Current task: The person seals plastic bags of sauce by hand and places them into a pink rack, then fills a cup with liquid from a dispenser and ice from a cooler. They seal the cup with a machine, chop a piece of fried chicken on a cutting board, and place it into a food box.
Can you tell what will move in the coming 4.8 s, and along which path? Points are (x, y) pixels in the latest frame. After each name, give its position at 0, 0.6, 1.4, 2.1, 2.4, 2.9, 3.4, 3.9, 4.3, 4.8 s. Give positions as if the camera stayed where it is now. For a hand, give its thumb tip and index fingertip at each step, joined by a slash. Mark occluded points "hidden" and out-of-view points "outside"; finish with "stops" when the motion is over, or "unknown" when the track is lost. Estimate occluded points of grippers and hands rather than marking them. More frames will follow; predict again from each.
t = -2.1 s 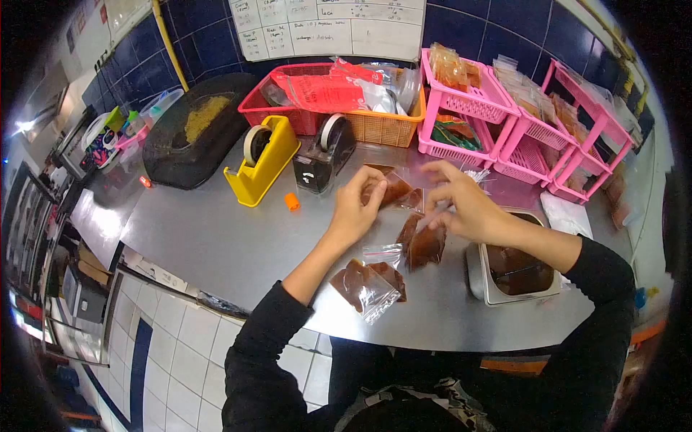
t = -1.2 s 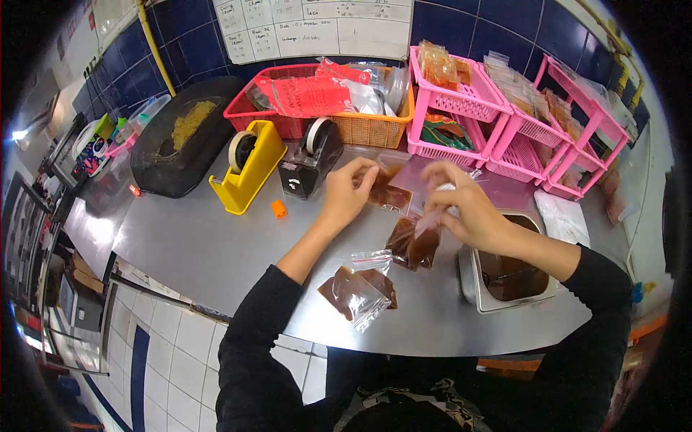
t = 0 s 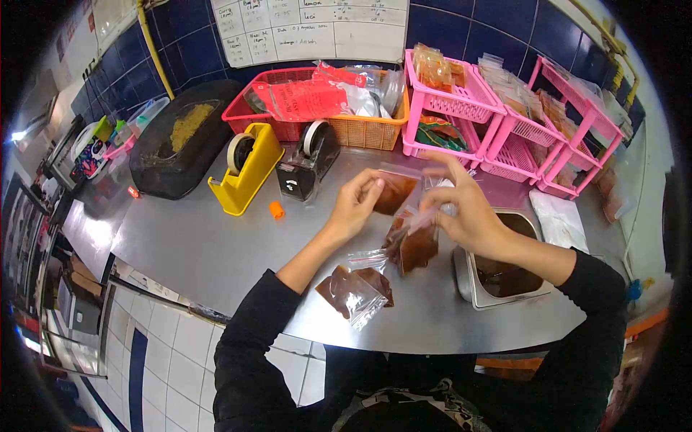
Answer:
bunch of brown sauce bags: (419, 242) (475, 154) (508, 153) hidden hidden hidden hidden hidden hidden hidden
stack of brown sauce bags: (396, 238) (396, 238) (396, 238) (396, 238) (396, 238) (396, 238) (409, 246) (408, 243) (410, 247) (407, 242)
left hand: (381, 178)/(389, 175) (398, 202)/(400, 181) (404, 200)/(406, 198) (410, 195)/(407, 199) (411, 195)/(407, 198) (411, 203)/(408, 198) (416, 223)/(419, 203) (420, 224)/(419, 211) (422, 228)/(422, 217) (426, 226)/(424, 216)
right hand: (433, 204)/(429, 201) (492, 140)/(494, 122) (515, 140)/(518, 134) unknown

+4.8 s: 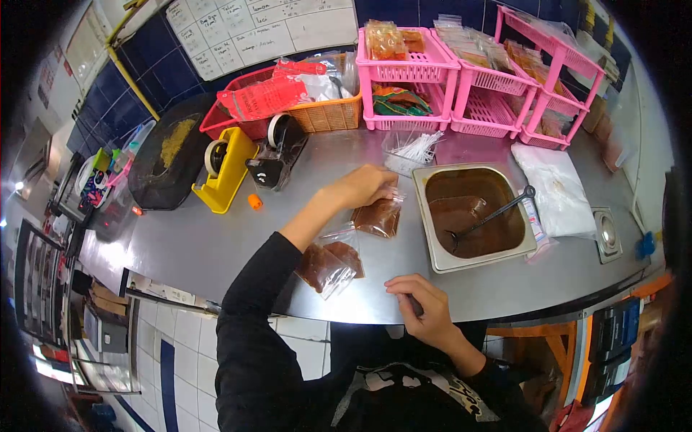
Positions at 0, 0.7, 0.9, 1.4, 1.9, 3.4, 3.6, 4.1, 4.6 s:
stack of brown sauce bags: (378, 214) (356, 275) (376, 301) (367, 309) (363, 288) (485, 110) (477, 110) hidden hidden
small bag of brown sauce: (322, 270) (322, 270) (334, 276) (336, 253) hidden hidden hidden hidden hidden
left hand: (390, 194)/(388, 185) (338, 258)/(340, 231) (339, 283)/(348, 260) (328, 244)/(322, 240) (331, 239)/(328, 221) (363, 187)/(361, 174) (361, 186)/(360, 175) stops
right hand: (402, 291)/(394, 289) (363, 266)/(365, 257) (382, 286)/(382, 282) (368, 292)/(369, 294) (370, 279)/(370, 276) (496, 93)/(490, 89) (473, 85)/(468, 82) (454, 91)/(450, 92) (502, 115)/(502, 118)

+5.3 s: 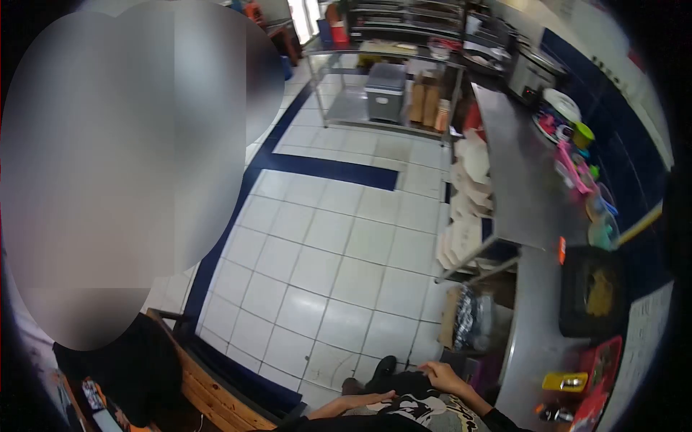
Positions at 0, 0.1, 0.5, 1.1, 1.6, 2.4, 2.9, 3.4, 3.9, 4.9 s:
left hand: (390, 397)/(394, 394) (373, 377)/(377, 375) unknown
right hand: (428, 369)/(421, 366) (418, 358)/(418, 355) unknown

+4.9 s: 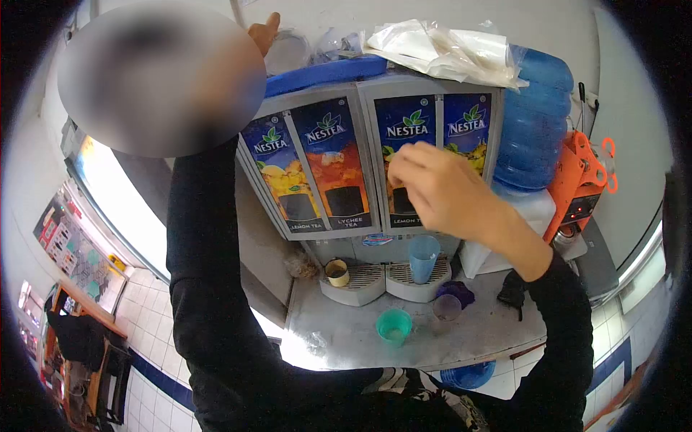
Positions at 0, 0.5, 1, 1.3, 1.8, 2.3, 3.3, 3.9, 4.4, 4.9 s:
clear plastic cup: (285, 54) (395, 184) (473, 310) (454, 241) (448, 245) stops
gray cooler lid: (592, 270) (592, 270) (592, 270) (592, 270) (592, 270) (592, 270) (603, 241) (624, 209) stops
left hand: (275, 26)/(270, 25) (262, 106)/(267, 73) (481, 315)/(473, 281) (469, 243)/(442, 232) (461, 237)/(432, 235) (456, 232)/(432, 228) (449, 231)/(424, 226) unknown
right hand: (412, 183)/(402, 175) (403, 294)/(417, 246) (452, 349)/(490, 319) (513, 369)/(540, 356) (566, 356)/(574, 342) (546, 319)/(559, 298) (577, 279)/(575, 276) unknown

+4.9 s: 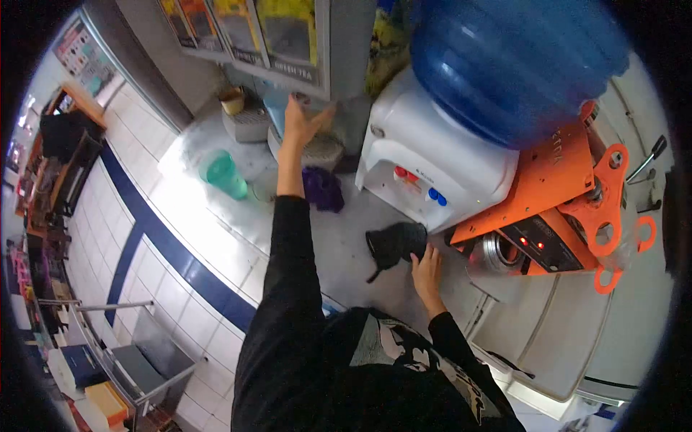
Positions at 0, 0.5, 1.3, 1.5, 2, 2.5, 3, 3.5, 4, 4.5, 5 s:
black cloth: (396, 244) (411, 281) (425, 270) (420, 315) (440, 304) stops
left hand: (332, 108)/(307, 87) (332, 108)/(306, 89) (333, 107)/(311, 89) (332, 107)/(305, 86) (340, 106)/(302, 89) (341, 106)/(307, 91) (335, 106)/(302, 92) (330, 106)/(300, 89) (339, 108)/(308, 84) (316, 105)/(300, 93) (316, 103)/(302, 88)
right hand: (417, 253)/(426, 242) (431, 310)/(439, 304) (421, 279)/(438, 261) (418, 323)/(425, 302) (443, 306)/(457, 290) stops

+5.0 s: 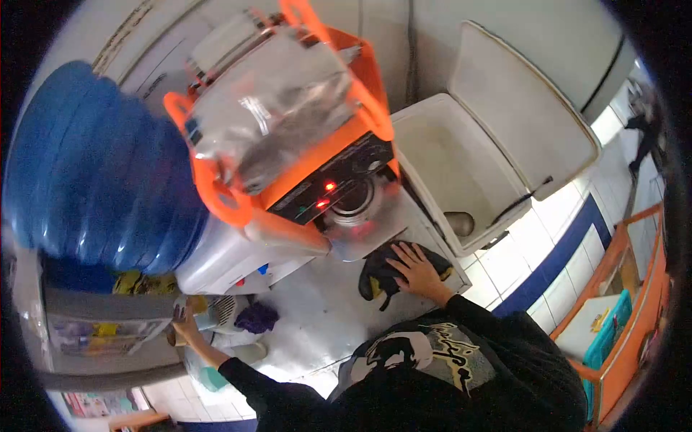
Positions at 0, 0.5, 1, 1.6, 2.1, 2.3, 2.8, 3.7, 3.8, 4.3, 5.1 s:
clear plastic cup: (187, 309) (191, 306) (190, 306) (189, 307) (190, 305) (189, 308) (216, 335) (428, 291) (432, 291) (437, 277) (439, 273)
metal ice scoop: (458, 225) (458, 225) (458, 225) (458, 225) (458, 225) (458, 225) (458, 225) (442, 176) (441, 182) (443, 181) (440, 192)
left hand: (187, 300)/(176, 301) (188, 300)/(165, 301) (189, 299)/(168, 303) (189, 299)/(168, 300) (189, 300)/(169, 301) (188, 302)/(169, 302) (221, 325)/(207, 336) (439, 293)/(404, 302) (444, 292)/(410, 299) (451, 277)/(416, 281) (454, 274)/(419, 274)
right hand: (397, 277)/(391, 256) (395, 274)/(385, 257) (395, 275)/(384, 257) (395, 275)/(384, 257) (395, 275)/(386, 257) (396, 273)/(387, 255) (473, 203)/(476, 197) (444, 176)/(437, 169) (445, 184)/(438, 178) (444, 184)/(437, 182) (442, 195)/(433, 190)

